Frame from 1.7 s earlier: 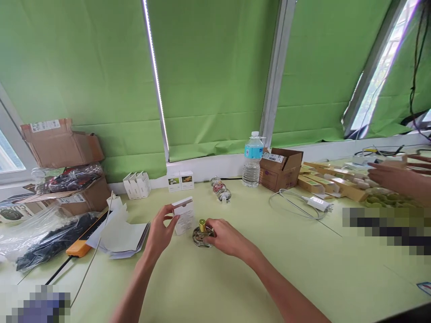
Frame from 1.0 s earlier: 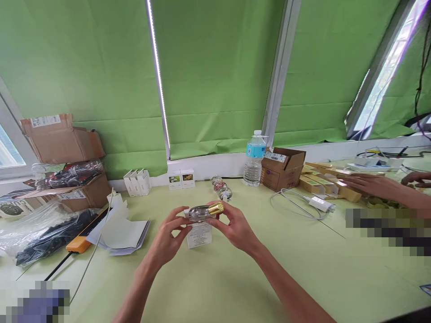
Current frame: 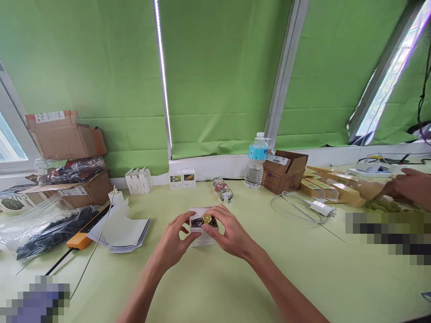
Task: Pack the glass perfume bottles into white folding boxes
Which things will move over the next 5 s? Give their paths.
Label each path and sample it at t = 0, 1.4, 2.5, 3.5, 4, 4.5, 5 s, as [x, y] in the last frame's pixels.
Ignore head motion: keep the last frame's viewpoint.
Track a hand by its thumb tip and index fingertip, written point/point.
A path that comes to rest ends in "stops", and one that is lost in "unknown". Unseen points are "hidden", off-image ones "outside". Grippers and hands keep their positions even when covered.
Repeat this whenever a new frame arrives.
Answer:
left hand: [198, 231]/[198, 214] [199, 231]/[198, 214] [196, 222]/[200, 221] [193, 217]/[196, 216] [197, 223]/[201, 217] [198, 219]/[198, 216] [195, 222]/[199, 232]
right hand: [205, 226]/[202, 222] [211, 218]/[202, 222] [215, 212]/[207, 213] [211, 216]/[208, 214] [211, 217]/[207, 217] [211, 217]/[208, 219] [210, 216]/[208, 231]

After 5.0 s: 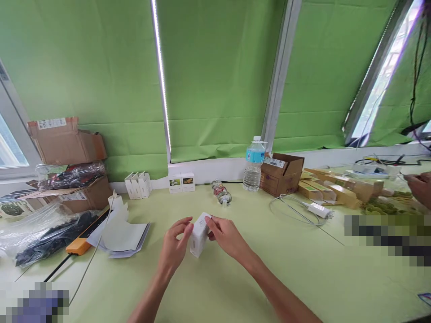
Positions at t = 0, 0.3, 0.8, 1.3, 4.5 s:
white folding box with gold picture: [199, 235] [199, 240] [197, 234] [182, 211] [176, 186]
left hand: [193, 226]/[197, 236] [193, 226]/[190, 217] [192, 231]/[195, 229] [163, 213]/[169, 222] [185, 220]/[187, 240]
right hand: [207, 219]/[206, 235] [196, 254]/[196, 238] [201, 243]/[199, 228] [184, 218]/[185, 209] [185, 242]/[174, 235]

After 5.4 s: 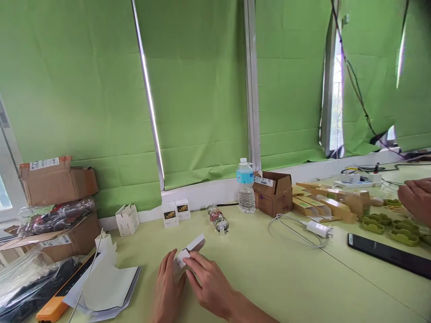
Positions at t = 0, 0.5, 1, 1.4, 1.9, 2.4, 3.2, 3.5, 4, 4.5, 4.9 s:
white folding box with green picture: [190, 252] [182, 255] [180, 261] [178, 255] stops
white cardboard box insert: [109, 284] [109, 284] [109, 284] [109, 284] [109, 284] [106, 281] [113, 266] [143, 276] [169, 272] [168, 290] [169, 297]
left hand: [180, 272]/[176, 253] [182, 268]/[179, 259] [172, 279]/[177, 257] [147, 260]/[151, 252] [96, 278]/[93, 267] [95, 277]/[92, 266] [95, 269]/[92, 258] [120, 276]/[121, 255] [156, 303]/[164, 267] [165, 289]/[161, 259] [166, 290]/[168, 271]
right hand: [191, 274]/[180, 262] [194, 268]/[185, 261] [195, 276]/[204, 284] [196, 280]/[205, 291] [194, 283]/[201, 295] [194, 282]/[201, 293] [189, 286]/[194, 296] [177, 294]/[170, 281] [179, 281]/[173, 278] [177, 295]/[168, 288] [177, 301]/[172, 290]

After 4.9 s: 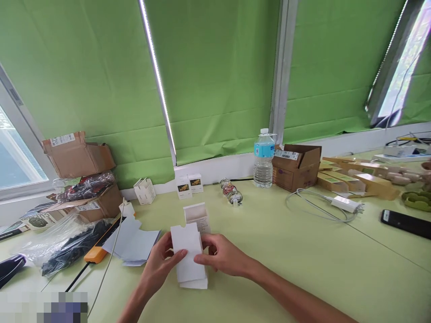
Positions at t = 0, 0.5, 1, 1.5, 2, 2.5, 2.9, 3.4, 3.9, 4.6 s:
white folding box with green picture: [197, 217] [197, 217] [197, 217] [210, 242] [209, 239] [210, 239] [209, 238] [209, 238] [209, 239] [203, 224]
white cardboard box insert: [189, 255] [194, 264] [218, 208] [209, 214] [210, 217] [211, 216] [208, 214] [207, 216] [205, 221] hidden
left hand: [185, 249]/[186, 235] [175, 244]/[186, 240] [193, 227]/[190, 214] [205, 239]/[203, 229] [201, 238]/[192, 226] [202, 238]/[198, 228] [202, 237]/[197, 224] [201, 236]/[198, 219] [201, 236]/[193, 215] [200, 240]/[199, 230]
right hand: [197, 259]/[191, 250] [198, 263]/[196, 255] [222, 207]/[220, 206] [218, 213]/[217, 210] [217, 216]/[217, 212] [220, 215]/[220, 195] [226, 210]/[224, 194] [225, 214]/[220, 198] [214, 228]/[211, 229] [232, 204]/[226, 195]

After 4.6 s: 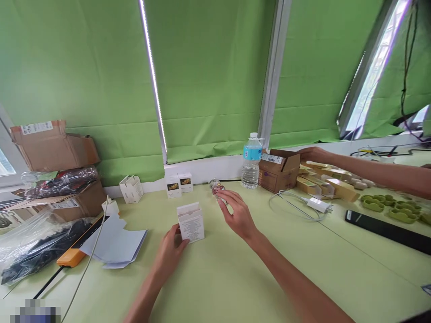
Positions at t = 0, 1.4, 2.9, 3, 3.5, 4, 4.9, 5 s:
white folding box with green picture: [191, 223] [179, 215] stops
glass perfume bottle with silver top: hidden [221, 194] [200, 231] [196, 235] [190, 237] stops
left hand: [188, 239]/[187, 229] [180, 228]/[179, 229] [192, 238]/[192, 233] stops
right hand: [221, 203]/[216, 194] [216, 200]/[228, 190] [196, 246]/[201, 219] [195, 253]/[199, 220] [209, 240]/[203, 224] [208, 246]/[208, 249] [201, 224]/[197, 222] [197, 225]/[192, 223]

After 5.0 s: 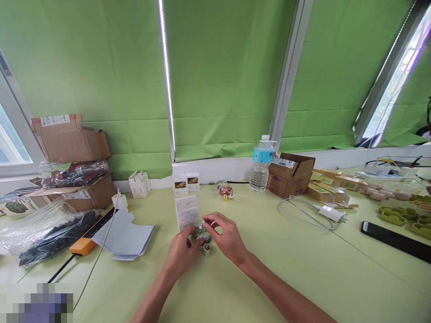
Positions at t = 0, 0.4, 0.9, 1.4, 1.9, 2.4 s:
right hand: [207, 224]/[202, 221] [205, 225]/[199, 222] [205, 227]/[198, 225] [204, 227]/[198, 227] [205, 229]/[200, 222] [205, 243]/[209, 245]

